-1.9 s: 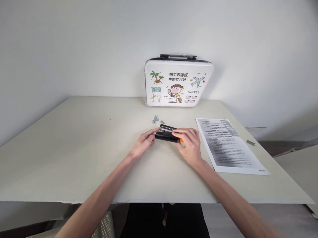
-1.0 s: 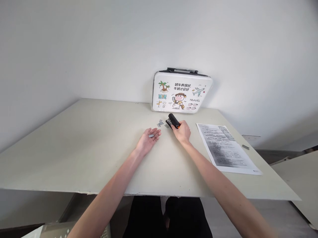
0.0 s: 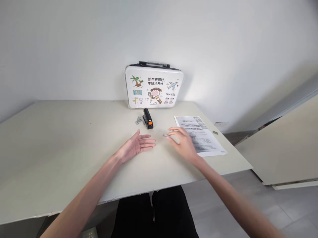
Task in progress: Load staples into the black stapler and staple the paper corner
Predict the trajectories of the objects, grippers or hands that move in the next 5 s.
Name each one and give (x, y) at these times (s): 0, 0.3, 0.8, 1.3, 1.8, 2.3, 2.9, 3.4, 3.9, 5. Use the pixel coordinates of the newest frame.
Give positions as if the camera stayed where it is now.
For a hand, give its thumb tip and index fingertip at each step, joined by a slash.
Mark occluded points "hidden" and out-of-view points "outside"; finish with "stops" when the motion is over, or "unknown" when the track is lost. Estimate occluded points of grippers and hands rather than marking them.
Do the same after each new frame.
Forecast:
black stapler with orange button: (148, 119) (148, 119) (148, 119) (148, 119) (148, 119) (148, 121) (174, 137) (178, 144) stops
printed paper sheets: (197, 134) (197, 134) (197, 134) (191, 142) (165, 166) (131, 172) (132, 163) (133, 160) stops
silver staple strip: (165, 136) (213, 134) (219, 135) stops
silver staple strip: hidden hidden hidden hidden hidden hidden (144, 125) (144, 125) (145, 123) (145, 137)
left hand: (140, 130)/(151, 137) (142, 130)/(150, 135) (142, 132)/(149, 134) (151, 139)/(153, 140) (163, 166)/(165, 152) (128, 172)/(131, 155) (127, 163)/(132, 148) (137, 145)/(139, 141) (143, 123)/(145, 123) (146, 137)/(146, 135)
right hand: (169, 137)/(168, 137) (213, 135)/(214, 136) (220, 140)/(220, 136) (212, 162)/(206, 157) (188, 159)/(183, 159) (149, 126)/(152, 124) (183, 140)/(180, 137) (191, 138)/(184, 140) stops

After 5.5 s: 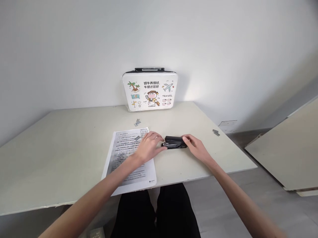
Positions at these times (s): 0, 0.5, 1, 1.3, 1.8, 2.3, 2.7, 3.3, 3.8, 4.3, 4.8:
printed paper sheets: (129, 160) (129, 160) (129, 160) (129, 160) (129, 160) (129, 160) (129, 160) (129, 160) (133, 158) (138, 161) (145, 164)
silver staple strip: (138, 138) (138, 138) (138, 137) (148, 135) (157, 143) (157, 143) (157, 146) hidden hidden hidden hidden
left hand: (165, 146)/(164, 143) (151, 144)/(151, 138) (139, 137)/(138, 138) (147, 137)/(149, 136) (158, 143)/(160, 143) (159, 143)/(160, 144) (157, 147)/(156, 147) (169, 150)/(164, 144) (152, 168)/(153, 154) (148, 190)/(158, 171) (159, 204)/(165, 172)
right hand: (184, 137)/(181, 140) (180, 142)/(180, 141) (180, 142)/(180, 141) (180, 143)/(179, 141) (180, 142)/(180, 141) (180, 142)/(180, 141) (181, 142)/(180, 139) (181, 145)/(179, 141) stops

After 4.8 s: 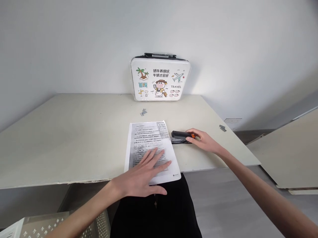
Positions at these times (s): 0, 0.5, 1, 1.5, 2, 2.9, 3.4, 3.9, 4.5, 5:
black stapler with orange button: (182, 137) (180, 138) (178, 139) (178, 140) (178, 140) (177, 139) (176, 139) (175, 141) (175, 138) (193, 139)
left hand: (165, 187)/(172, 159) (174, 146)/(173, 131) (174, 147)/(174, 131) (174, 147)/(174, 131) (174, 147)/(175, 132) (174, 146)/(174, 132) (174, 146)/(173, 133) (174, 146)/(172, 132) (173, 147)/(171, 133) (159, 144)/(160, 131)
right hand: (187, 137)/(185, 135) (168, 121)/(166, 128) (166, 125)/(164, 129) (165, 126)/(163, 131) (165, 126)/(163, 131) (166, 127)/(162, 128) (166, 128)/(162, 129) (166, 130)/(163, 128) (170, 126)/(167, 128) (195, 144)/(197, 139)

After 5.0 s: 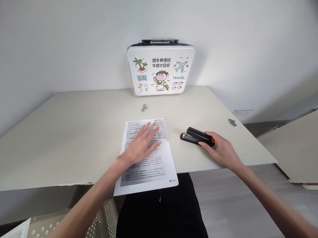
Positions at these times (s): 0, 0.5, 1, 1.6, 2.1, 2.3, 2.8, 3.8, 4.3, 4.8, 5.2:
black stapler with orange button: (198, 137) (211, 137) (225, 140) (161, 119) (154, 118) (155, 119) (155, 118) (152, 119) (151, 119) (160, 113) (159, 117)
printed paper sheets: (146, 154) (163, 149) (203, 120) (201, 123) stops
silver staple strip: hidden hidden hidden hidden hidden hidden (137, 119) (139, 120) (139, 120) (134, 119) (129, 118)
left hand: (160, 144)/(161, 129) (148, 171)/(151, 147) (202, 135)/(194, 120) (138, 108)/(141, 110) (132, 109)/(136, 110) (130, 108)/(134, 109) (121, 106)/(127, 108) (134, 112)/(142, 111) (136, 113)/(142, 112) unknown
right hand: (201, 142)/(203, 136) (216, 141)/(216, 142) (233, 147)/(231, 146) (163, 120)/(165, 118) (163, 111)/(158, 114) (164, 111)/(159, 112) (164, 111)/(159, 114) (160, 120)/(152, 121) (159, 121)/(152, 124) (167, 117)/(162, 114) (159, 119)/(163, 115)

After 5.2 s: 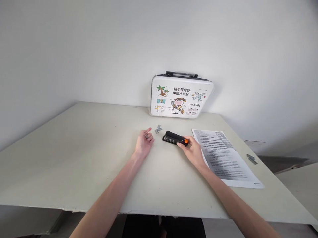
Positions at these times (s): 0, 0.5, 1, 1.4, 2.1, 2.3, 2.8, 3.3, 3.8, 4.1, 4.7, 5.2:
black stapler with orange button: (175, 139) (160, 131) (160, 128) (160, 128) (160, 128) (160, 128) (160, 128) (160, 128) (160, 130) (160, 130) (189, 138) (195, 153)
printed paper sheets: (222, 155) (222, 155) (222, 155) (222, 155) (222, 151) (218, 152) (178, 186) (148, 176) (148, 174) (154, 167) stops
silver staple strip: (148, 137) (147, 138) (170, 146) (246, 156) (254, 162) stops
left hand: (148, 130)/(150, 129) (143, 130)/(148, 129) (165, 134)/(173, 138) (169, 135)/(176, 140) (175, 136)/(177, 141) (178, 139)/(178, 142) (181, 154)/(180, 149) (162, 154)/(165, 146) (154, 142)/(154, 141) (153, 141)/(153, 141) (153, 141)/(153, 140) (155, 148)/(154, 140)
right hand: (178, 142)/(182, 139) (163, 132)/(165, 126) (176, 149)/(174, 147) (249, 158)/(249, 158) (242, 175)/(237, 161) (235, 179)/(229, 164) (205, 213)/(194, 194) (186, 146)/(183, 147) (171, 135)/(172, 127) (166, 133)/(167, 129) (196, 144)/(197, 140) (205, 158)/(203, 153)

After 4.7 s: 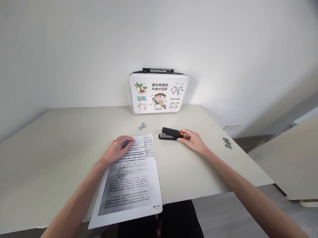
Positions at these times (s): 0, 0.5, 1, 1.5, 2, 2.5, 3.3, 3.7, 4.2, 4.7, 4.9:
black stapler with orange button: (171, 134) (178, 147) stops
silver staple strip: (140, 128) (140, 128) (140, 128) (140, 128) (140, 128) (140, 126) (133, 132) (133, 131) (133, 130) (145, 136) (148, 140)
left hand: (135, 142)/(136, 142) (138, 149)/(137, 141) (144, 147)/(144, 142) (170, 149)/(167, 148) (146, 136)/(144, 134) (142, 127)/(138, 126) (134, 129)/(135, 129) (135, 130)/(135, 129) (135, 129)/(135, 129) (146, 135)/(146, 136) (151, 141)/(151, 140)
right hand: (178, 139)/(179, 135) (186, 150)/(185, 146) (192, 140)/(189, 147) (189, 143)/(187, 146) (185, 149)/(185, 146) stops

